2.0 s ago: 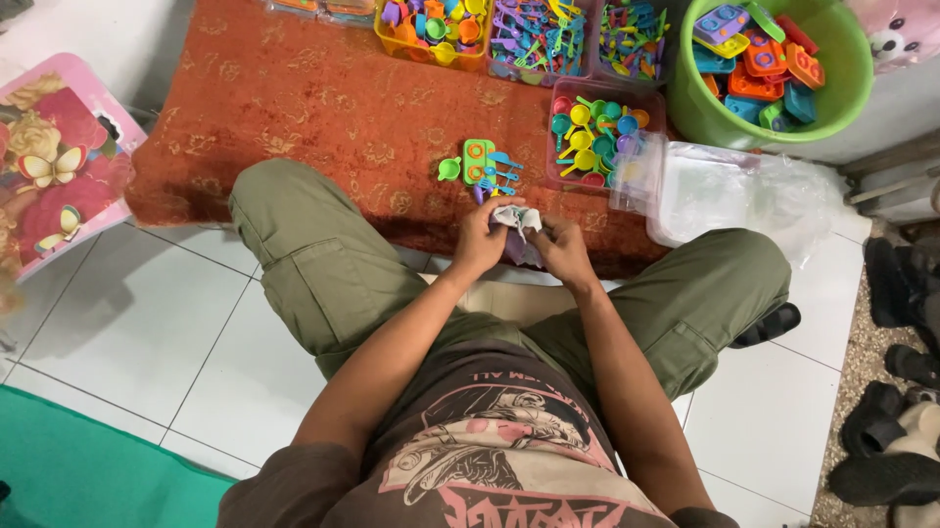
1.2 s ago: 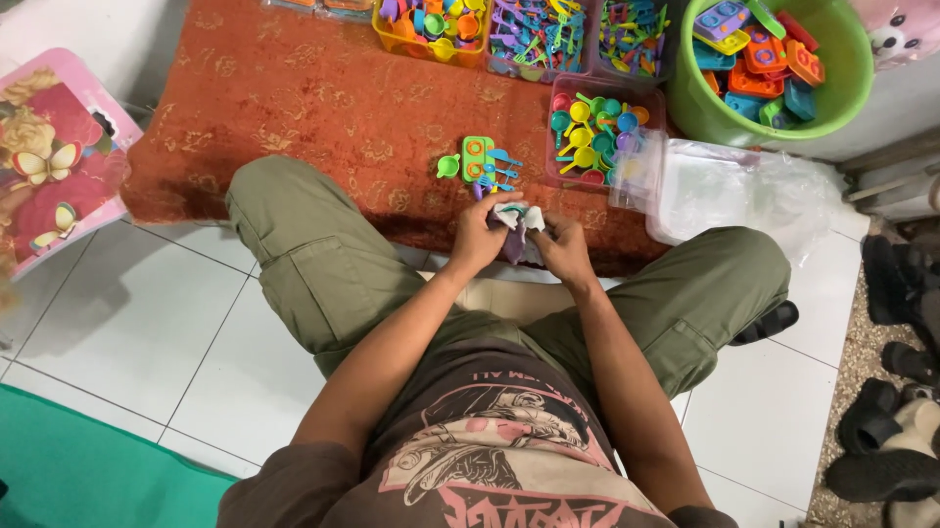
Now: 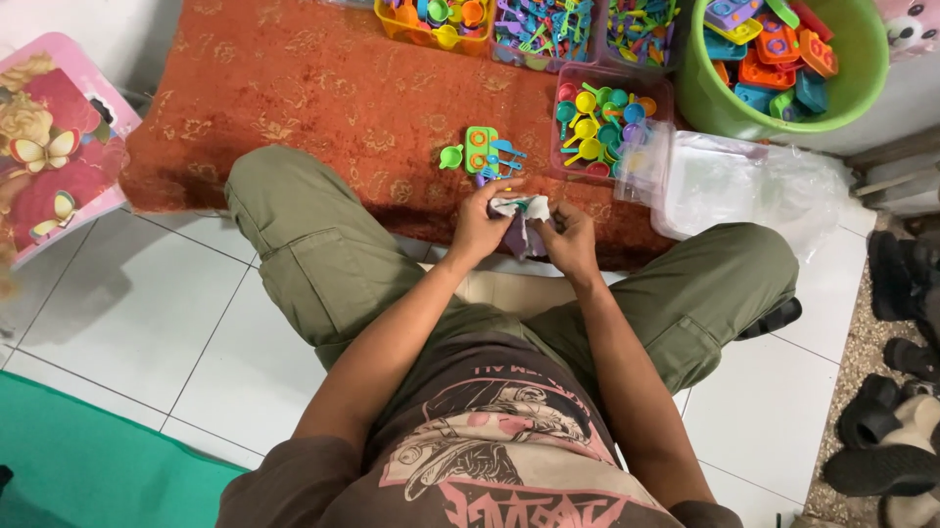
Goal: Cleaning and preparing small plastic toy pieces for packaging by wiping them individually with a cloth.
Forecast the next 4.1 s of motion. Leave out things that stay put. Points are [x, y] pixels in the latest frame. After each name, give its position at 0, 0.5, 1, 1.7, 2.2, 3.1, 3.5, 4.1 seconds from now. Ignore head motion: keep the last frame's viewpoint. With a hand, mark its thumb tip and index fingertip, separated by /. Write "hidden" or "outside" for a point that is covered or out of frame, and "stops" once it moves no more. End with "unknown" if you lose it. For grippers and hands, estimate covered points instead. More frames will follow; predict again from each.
teal toy pan: [521, 207] [521, 204] [520, 204] [517, 204] [516, 203] [518, 202] [510, 191] hidden
left hand: [515, 216]/[528, 182] [512, 213]/[525, 168] [508, 216]/[525, 173] [504, 196]/[516, 185] [512, 196]/[517, 185] [518, 212]/[525, 192] [511, 203]/[513, 183] [464, 168]/[464, 153]
right hand: [534, 218]/[537, 222] [535, 223]/[533, 228] [537, 222]/[532, 223] [538, 212]/[540, 221] [553, 197]/[547, 217] [541, 212]/[537, 241] [528, 218]/[523, 239] [572, 205]/[570, 227]

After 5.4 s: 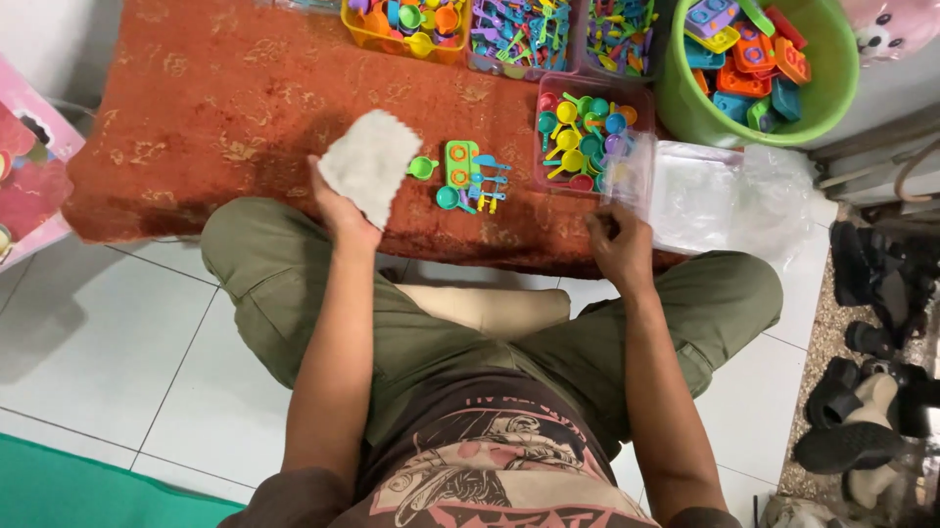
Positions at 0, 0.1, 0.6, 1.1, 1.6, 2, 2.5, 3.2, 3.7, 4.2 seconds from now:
white wiping cloth: [369, 164] [341, 164] [330, 181] stops
green toy stove: [461, 163] [461, 163] [461, 163] [461, 163] [461, 163] [464, 168] [521, 160] [519, 224] [542, 221] [540, 203]
small clear plastic bag: hidden [629, 175] [643, 171] [564, 230] [454, 242] [448, 232] [450, 224] [509, 214] [536, 245] [519, 246]
left hand: [307, 147]/[339, 137] [298, 143]/[314, 137] [360, 158]/[297, 139] [503, 235]/[474, 169] [454, 221]/[454, 211] [451, 218]/[446, 210] [437, 213]/[439, 202] [520, 258]/[461, 192] [505, 238]/[507, 225] [494, 245]/[497, 239]
right hand: [590, 221]/[592, 217] [599, 224]/[620, 190] [647, 192]/[659, 205] [568, 222]/[562, 217] [477, 165]/[472, 153] [464, 186]/[463, 143] [525, 153]/[533, 151] [535, 223]/[529, 225] [558, 219]/[552, 219] [560, 197]/[564, 169]

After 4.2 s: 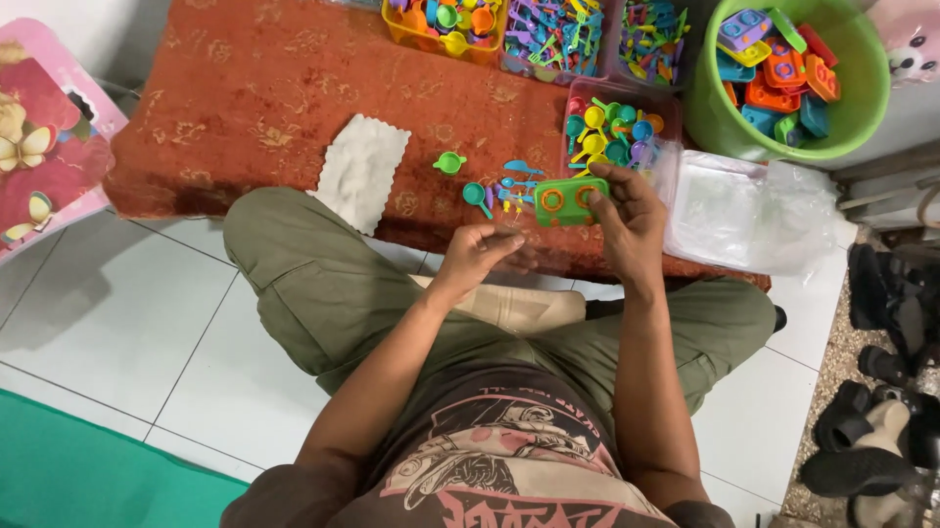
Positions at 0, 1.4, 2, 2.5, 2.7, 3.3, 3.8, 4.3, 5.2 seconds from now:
green toy stove: [570, 201] [535, 212] [542, 202] [539, 221] [539, 224] [538, 232] [545, 232] [557, 259] [581, 255]
small clear plastic bag: [546, 242] [530, 249] [536, 243] [530, 256] [531, 259] [532, 258] [537, 258] [553, 264] [582, 251]
left hand: [522, 240]/[524, 235] [527, 242]/[527, 234] [526, 246]/[525, 241] [520, 241]/[521, 234] [526, 244]/[526, 236] [523, 242]/[523, 233] [533, 237]/[526, 202] [543, 239]/[541, 212] [573, 240]/[578, 210]
right hand: [591, 195]/[596, 169] [564, 204]/[561, 191] [565, 209]/[576, 199] [561, 228]/[568, 219] [561, 232]/[565, 221] [562, 228]/[559, 217] [550, 235]/[556, 209] [572, 232]/[578, 221] [593, 248]/[604, 224]

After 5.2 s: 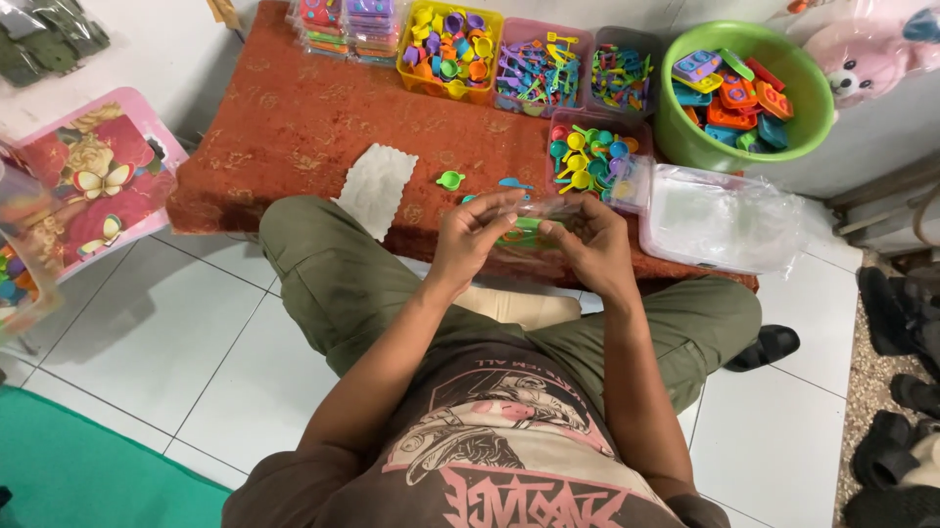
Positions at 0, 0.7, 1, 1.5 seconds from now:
left hand: [518, 217]/[521, 193] [516, 264]/[512, 213] [502, 255]/[502, 246] [496, 261]/[493, 241]
right hand: [538, 226]/[547, 207] [538, 199]/[542, 199] [554, 189]/[553, 195] [549, 182]/[547, 193]

